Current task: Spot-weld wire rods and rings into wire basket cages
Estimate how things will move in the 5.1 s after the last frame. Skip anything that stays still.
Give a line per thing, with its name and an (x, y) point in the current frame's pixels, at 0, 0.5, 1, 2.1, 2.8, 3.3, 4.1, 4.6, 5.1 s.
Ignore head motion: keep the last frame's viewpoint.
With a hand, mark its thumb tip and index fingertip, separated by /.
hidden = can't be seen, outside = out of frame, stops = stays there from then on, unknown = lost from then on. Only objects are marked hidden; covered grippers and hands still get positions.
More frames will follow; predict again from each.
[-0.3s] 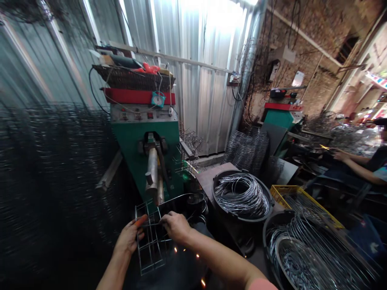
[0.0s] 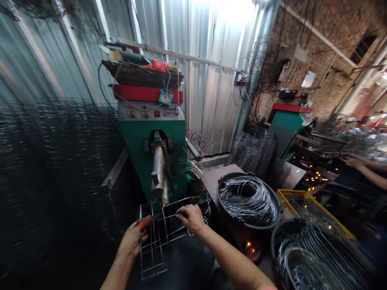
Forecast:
wire basket cage with loop handle: (158, 235) (159, 225) (162, 228) (158, 224) (157, 220) (157, 228) (146, 280) outside (180, 265)
left hand: (151, 220)/(148, 217) (151, 219)/(147, 217) (154, 215)/(150, 216) (151, 208)/(147, 212) (151, 204)/(148, 208) (151, 212)/(147, 215) (114, 278)/(110, 283) outside/(146, 279) (143, 268)/(157, 252)
right hand: (176, 215)/(175, 214) (186, 212)/(185, 211) (186, 207)/(184, 206) (179, 200)/(178, 200) (177, 196)/(177, 198) (179, 203)/(178, 205) (214, 220)/(213, 213) (206, 274)/(201, 264) outside

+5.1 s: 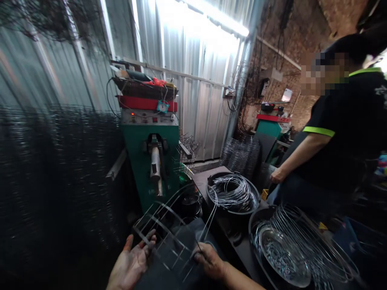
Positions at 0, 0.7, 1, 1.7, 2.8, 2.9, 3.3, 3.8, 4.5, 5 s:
wire basket cage with loop handle: (171, 238) (162, 225) (159, 227) (152, 225) (153, 212) (154, 212) (156, 211) (154, 210) (153, 207) (153, 206)
left hand: (139, 240)/(151, 231) (147, 224)/(133, 221) (155, 224)/(147, 222) (146, 217)/(139, 216) (150, 199)/(143, 203) (150, 199)/(144, 203) (150, 199)/(144, 204) (148, 199)/(142, 203) (146, 194)/(140, 199) (147, 195)/(140, 199)
right hand: (194, 256)/(190, 261) (166, 226)/(166, 235) (163, 228)/(164, 238) (172, 198)/(173, 195) (163, 189)/(165, 192) (162, 189)/(165, 191) (172, 189)/(175, 190) (167, 194)/(172, 195) (164, 190)/(168, 191) (164, 189)/(169, 191)

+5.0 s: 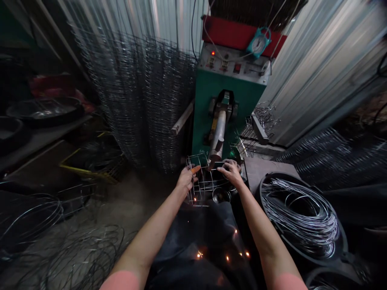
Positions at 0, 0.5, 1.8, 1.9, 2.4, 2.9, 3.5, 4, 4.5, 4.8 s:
wire basket cage with loop handle: (203, 180) (203, 178) (188, 252) (189, 253) (194, 241) (198, 240) (196, 246) (199, 238) (200, 235) (200, 228)
left hand: (202, 167)/(194, 165) (202, 166)/(196, 162) (190, 200)/(196, 178) (192, 198)/(198, 177) (203, 171)/(204, 164) (204, 184)/(205, 175) (198, 180)/(205, 174) (197, 175)/(204, 170) (199, 173)/(204, 171) (198, 171)/(203, 170)
right hand: (218, 167)/(222, 171) (218, 168)/(222, 172) (217, 190)/(220, 189) (219, 190)/(222, 187) (229, 175)/(225, 172) (225, 186)/(220, 181) (224, 184)/(216, 174) (223, 178)/(216, 172) (220, 176)/(217, 173) (219, 175)/(216, 175)

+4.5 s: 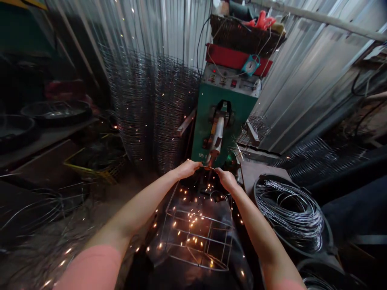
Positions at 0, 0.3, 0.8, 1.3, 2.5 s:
wire basket cage with loop handle: (198, 226) (199, 219) (198, 222) (198, 220) (187, 230)
left hand: (199, 169)/(203, 168) (199, 168)/(202, 168) (199, 168)/(203, 167) (197, 168)/(203, 167) (143, 196)/(147, 207)
right hand: (217, 173)/(215, 172) (217, 172)/(214, 173) (217, 172)/(216, 174) (216, 172)/(215, 175) (226, 188)/(221, 188)

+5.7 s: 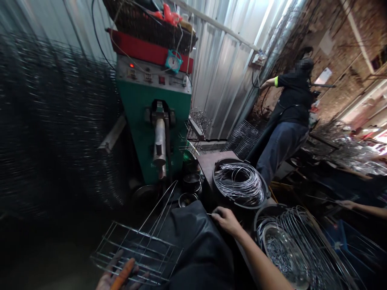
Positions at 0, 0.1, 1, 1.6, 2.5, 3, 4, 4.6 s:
wire basket cage with loop handle: hidden (138, 249) (151, 217) (142, 220) (142, 215) (143, 213) (140, 216) (140, 217)
short wire rod: (211, 214) (194, 212) (181, 178) (168, 181) (165, 176) hidden hidden hidden
right hand: (212, 214)/(212, 217) (196, 210)/(198, 215) (173, 183)/(174, 188) (168, 181)/(168, 186) (163, 174)/(164, 178) (170, 210)/(169, 216) (167, 206)/(166, 211) (165, 207)/(165, 213)

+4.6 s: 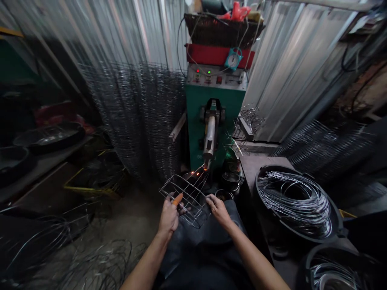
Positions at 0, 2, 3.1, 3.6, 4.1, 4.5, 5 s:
wire basket cage with loop handle: (187, 198) hidden hidden (194, 201) (192, 210) (192, 216) (191, 216)

